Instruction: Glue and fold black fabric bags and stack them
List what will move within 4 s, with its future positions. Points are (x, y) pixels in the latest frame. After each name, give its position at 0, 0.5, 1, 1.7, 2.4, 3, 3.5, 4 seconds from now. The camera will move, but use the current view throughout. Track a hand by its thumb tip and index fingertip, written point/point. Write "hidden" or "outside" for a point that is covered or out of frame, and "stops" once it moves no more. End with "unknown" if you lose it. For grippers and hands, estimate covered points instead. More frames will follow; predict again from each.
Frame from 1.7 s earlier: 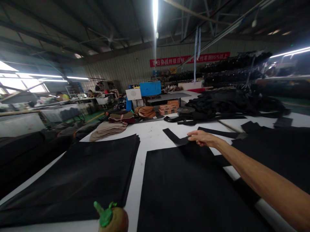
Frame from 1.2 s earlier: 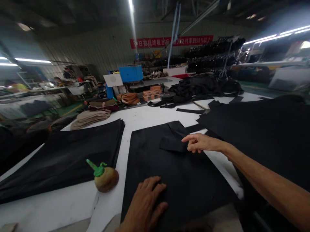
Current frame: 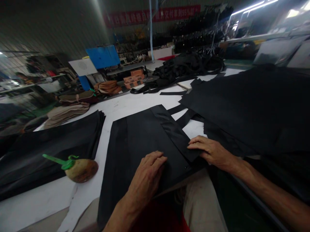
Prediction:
left hand: (160, 166)/(168, 160) (171, 165)/(184, 157) (171, 165)/(182, 156) (169, 168)/(184, 163) (169, 166)/(182, 159) (184, 180)/(191, 171) (183, 182)/(191, 173) (180, 180)/(184, 175)
right hand: (197, 151)/(186, 150) (201, 158)/(189, 159) (198, 160)/(189, 161) (209, 158)/(197, 156) (211, 165)/(197, 165) (211, 164)/(199, 164) (208, 173)/(191, 168) (211, 169)/(194, 167)

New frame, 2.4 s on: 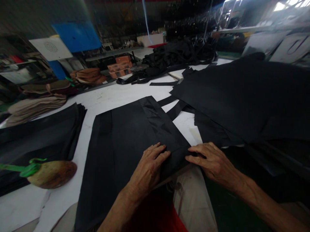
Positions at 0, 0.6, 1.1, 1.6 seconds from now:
left hand: (158, 161)/(171, 153) (173, 175)/(180, 165) (172, 177)/(180, 168) (169, 176)/(173, 170)
right hand: (201, 158)/(187, 158) (201, 157)/(188, 158) (198, 165)/(180, 162) (200, 162)/(184, 161)

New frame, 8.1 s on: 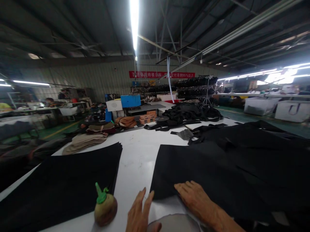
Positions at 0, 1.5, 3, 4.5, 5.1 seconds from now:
black fabric bag with straps: (194, 171) (176, 175) (168, 177) stops
glue bottle with green nozzle: (106, 209) (106, 209) (106, 209) (192, 231) (188, 228)
left hand: (154, 221)/(151, 195) (189, 186)/(192, 186) (108, 211)/(92, 211) (150, 212)/(152, 201) (150, 213)/(152, 201)
right hand: (182, 194)/(173, 188) (198, 140)/(195, 133) (183, 177)/(182, 175) outside/(184, 212) (176, 231)/(180, 210)

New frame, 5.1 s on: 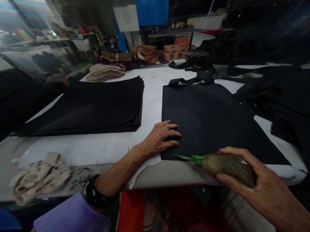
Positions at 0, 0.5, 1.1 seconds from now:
glue bottle with green nozzle: (225, 169) (240, 172) (247, 175)
right hand: (219, 172)/(221, 154) (233, 174)/(234, 158) (238, 175)/(239, 159)

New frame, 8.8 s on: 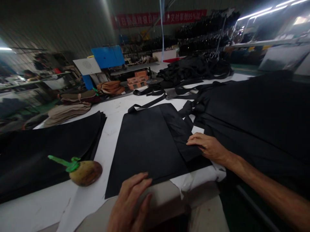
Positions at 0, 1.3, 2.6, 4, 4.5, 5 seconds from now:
black fabric bag with straps: (153, 142) (155, 141) (152, 142) (153, 139) (137, 150) (136, 147)
left hand: (151, 192)/(156, 179) (170, 167)/(185, 159) (186, 177)/(191, 169) unknown
right hand: (195, 146)/(186, 147) (195, 158)/(189, 152) (209, 162)/(197, 164) (128, 109)/(129, 110) (126, 134)/(130, 134) (140, 167)/(130, 172)

